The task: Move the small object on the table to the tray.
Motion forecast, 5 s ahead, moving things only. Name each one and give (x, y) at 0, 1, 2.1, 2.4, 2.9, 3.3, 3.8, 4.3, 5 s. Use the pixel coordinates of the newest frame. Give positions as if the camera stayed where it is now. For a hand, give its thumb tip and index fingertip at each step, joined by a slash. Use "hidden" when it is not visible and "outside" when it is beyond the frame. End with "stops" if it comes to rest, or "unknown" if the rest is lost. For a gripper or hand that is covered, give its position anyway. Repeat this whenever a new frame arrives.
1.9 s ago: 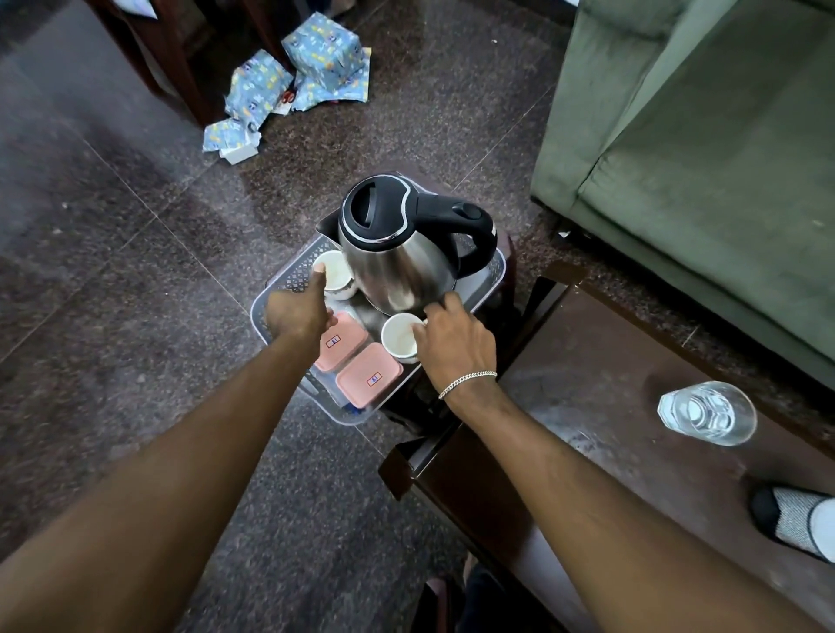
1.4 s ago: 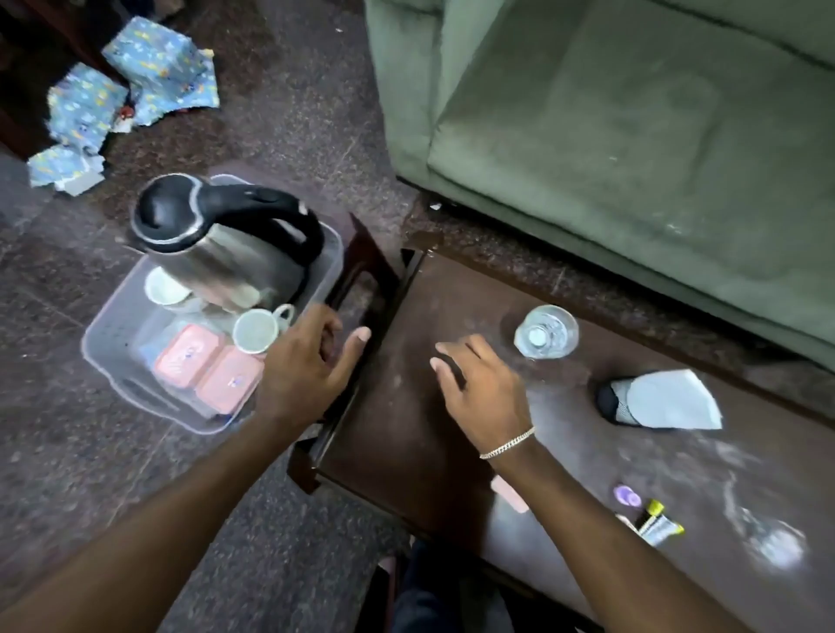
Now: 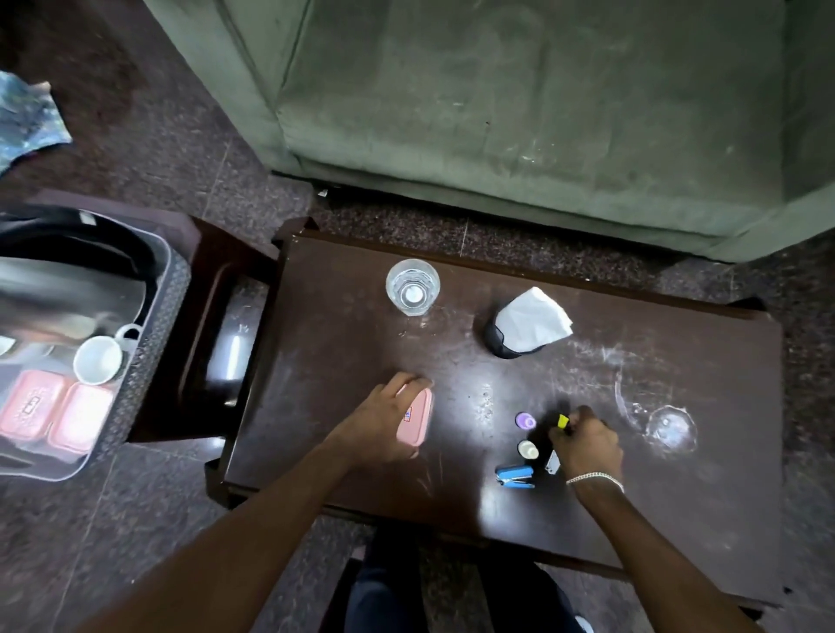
pink lidded box: (415, 416) (22, 391) outside outside outside outside outside outside outside
yellow-tipped sachets: (557, 444) (47, 369) outside outside outside outside outside outside outside
left hand: (417, 454)/(429, 380) (86, 425)/(32, 344) outside outside outside outside outside (103, 386)/(76, 370) (499, 453)/(488, 409)
right hand: (558, 434)/(569, 430) (98, 352)/(127, 347) outside/(4, 367) outside/(9, 371) outside/(2, 374) outside (6, 370)/(13, 365) (170, 352)/(184, 356) (541, 423)/(535, 404)

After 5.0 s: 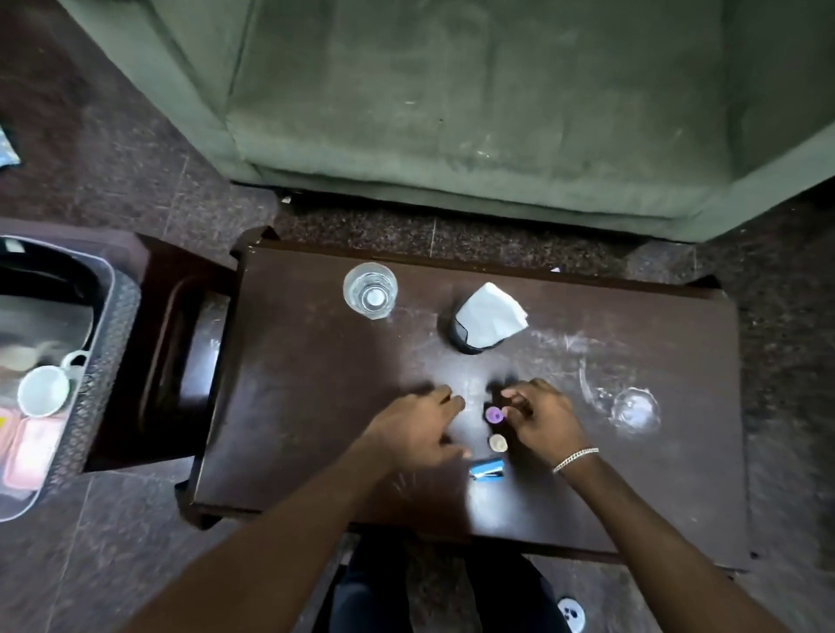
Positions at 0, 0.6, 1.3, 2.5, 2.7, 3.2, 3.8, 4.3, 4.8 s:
small blue stapler: (487, 470) (493, 471) (479, 454) outside outside outside (3, 467) stops
small cream round object: (497, 442) (505, 439) (507, 435) outside (25, 450) (26, 443) stops
left hand: (466, 449)/(455, 407) (483, 475)/(477, 456) (480, 461)/(474, 441) (6, 471)/outside (20, 472)/outside (28, 465)/outside (92, 421)/(70, 390) (406, 411)/(406, 372) (462, 426)/(468, 393)
right hand: (508, 416)/(502, 398) (506, 441)/(503, 405) (504, 435)/(508, 433) outside (24, 450)/(19, 434) (27, 454)/(15, 426) (178, 396)/(176, 371) (453, 411)/(466, 391) (493, 418)/(492, 413)

